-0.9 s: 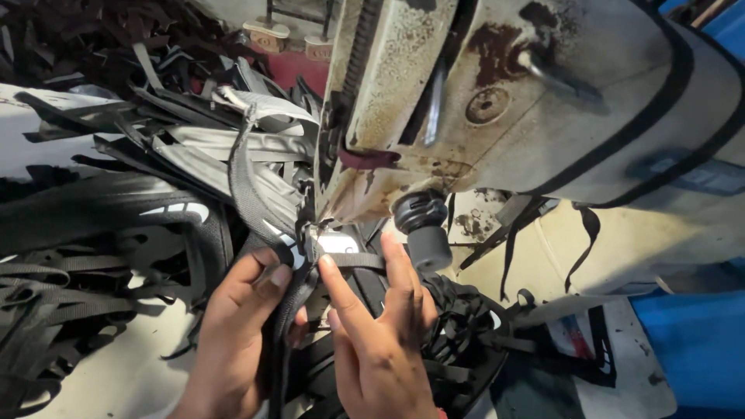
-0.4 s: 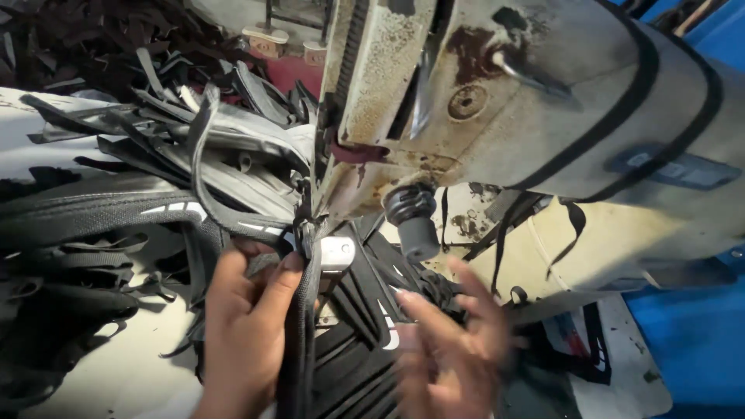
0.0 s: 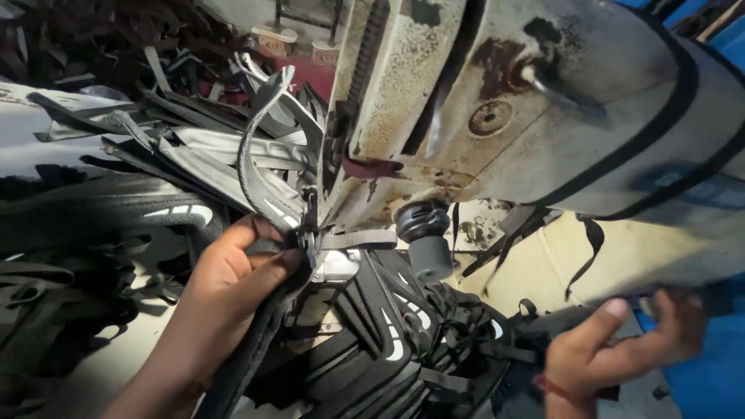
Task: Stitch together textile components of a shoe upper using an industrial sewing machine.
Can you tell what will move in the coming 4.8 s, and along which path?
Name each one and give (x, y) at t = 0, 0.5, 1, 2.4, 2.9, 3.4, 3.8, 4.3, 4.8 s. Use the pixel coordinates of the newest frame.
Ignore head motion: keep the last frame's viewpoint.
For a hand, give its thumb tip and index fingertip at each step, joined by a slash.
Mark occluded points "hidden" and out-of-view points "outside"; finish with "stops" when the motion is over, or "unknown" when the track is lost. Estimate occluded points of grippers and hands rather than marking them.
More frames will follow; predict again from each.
black V-shaped shoe upper strap with white logo: (293, 242) (285, 244) (260, 239) (268, 192) (238, 201) stops
black V-shaped shoe upper strap with white logo: (384, 338) (384, 338) (384, 338) (384, 338) (384, 338) (350, 325) (343, 362) (293, 359) (290, 352)
left hand: (291, 265)/(296, 248) (281, 265)/(279, 253) (284, 285)/(276, 260) (276, 251)/(255, 195) (292, 328)/(280, 286) (336, 383)/(341, 335) (316, 412)/(333, 367) (292, 325)/(289, 259) (287, 307)/(291, 246)
right hand: (614, 303)/(650, 293) (570, 311)/(578, 291) (297, 312)/(297, 262) (302, 406)/(312, 409) (349, 287)/(363, 236) (354, 304)/(349, 245) (359, 371)/(361, 355) (318, 333)/(314, 281) (308, 314)/(305, 267)

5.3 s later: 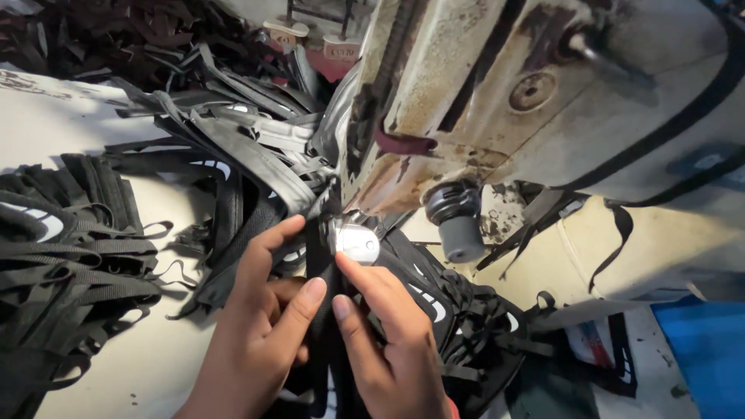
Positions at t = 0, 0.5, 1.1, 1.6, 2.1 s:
black V-shaped shoe upper strap with white logo: (326, 367) (324, 331) (313, 250) (321, 251) (314, 242)
left hand: (317, 303)/(300, 233) (300, 378)/(305, 305) (298, 254)/(316, 220) (311, 281)/(308, 270) (307, 273)/(317, 255)
right hand: (339, 312)/(335, 264) (330, 371)/(332, 269) (353, 311)/(332, 264) (362, 320)/(344, 250) (662, 341)/(688, 328)

